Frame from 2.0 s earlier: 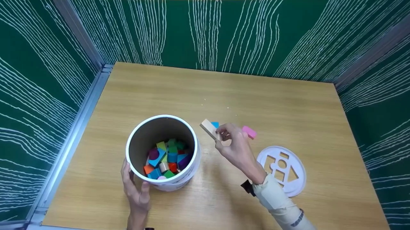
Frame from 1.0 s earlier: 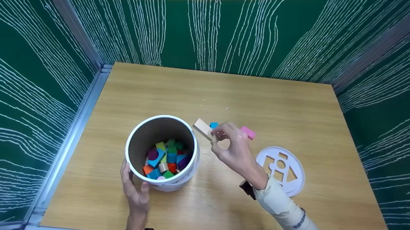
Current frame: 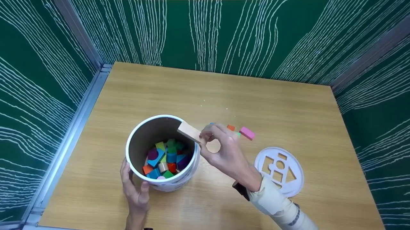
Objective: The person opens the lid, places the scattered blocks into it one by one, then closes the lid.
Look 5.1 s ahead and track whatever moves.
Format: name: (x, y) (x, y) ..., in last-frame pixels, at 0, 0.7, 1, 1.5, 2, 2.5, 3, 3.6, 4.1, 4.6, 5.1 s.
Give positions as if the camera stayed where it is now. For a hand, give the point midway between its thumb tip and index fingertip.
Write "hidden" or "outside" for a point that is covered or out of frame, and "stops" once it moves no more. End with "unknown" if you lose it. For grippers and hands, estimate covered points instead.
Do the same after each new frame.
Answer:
plain wooden rectangular block: (190, 132) (179, 139) (178, 143) (178, 150) (180, 144) stops
right hand: (210, 139) (200, 143) (196, 146) (188, 150) (187, 151) (196, 142) (205, 136) (215, 129) (220, 127) (221, 125) (222, 122)

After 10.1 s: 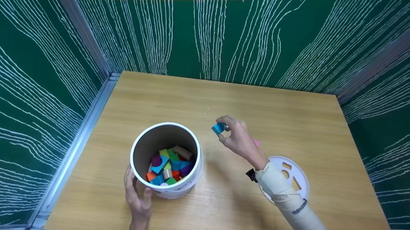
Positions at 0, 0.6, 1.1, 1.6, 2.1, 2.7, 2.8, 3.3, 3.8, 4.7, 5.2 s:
blue cube block: (218, 128) (209, 133) (192, 143) (182, 150) (181, 158) stops
right hand: (225, 127) (215, 133) (198, 144) (186, 150) (185, 152) (190, 150) (191, 149) (201, 141) (213, 133) (226, 130) (232, 131)

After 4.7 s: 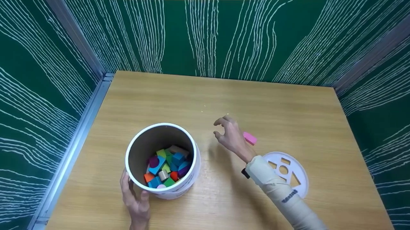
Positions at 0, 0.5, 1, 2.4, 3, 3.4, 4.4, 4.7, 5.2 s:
orange cube block: (230, 137) (230, 137) (230, 137) (225, 135) (225, 134) (225, 131) (215, 130) (209, 133) (198, 138)
right hand: (223, 128) (230, 128) (234, 131) (232, 135) (232, 132) (231, 131) (221, 129) (216, 132) (203, 138)

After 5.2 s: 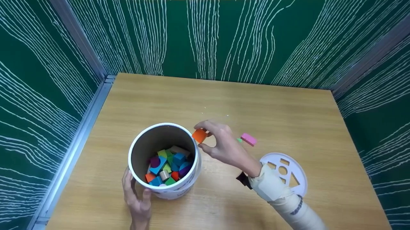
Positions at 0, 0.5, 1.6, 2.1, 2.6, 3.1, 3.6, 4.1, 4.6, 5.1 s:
orange cube block: (200, 135) (188, 144) (177, 153) (171, 169) stops
right hand: (204, 137) (192, 145) (183, 155) (181, 157) (183, 156) (195, 148) (213, 137) (221, 134) (230, 133) (237, 135)

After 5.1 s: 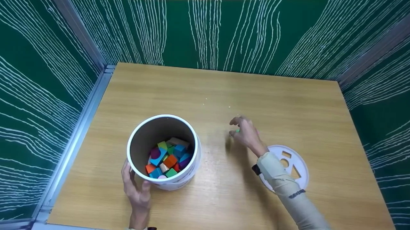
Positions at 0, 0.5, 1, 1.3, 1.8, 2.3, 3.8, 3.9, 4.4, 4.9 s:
light green cube block: (238, 131) (238, 131) (236, 136) (237, 137) (238, 138) (239, 136) (230, 125) (229, 126) (214, 129) (196, 138)
right hand: (239, 127) (243, 131) (246, 138) (246, 137) (244, 138) (246, 134) (238, 122) (237, 122) (225, 123) (207, 132)

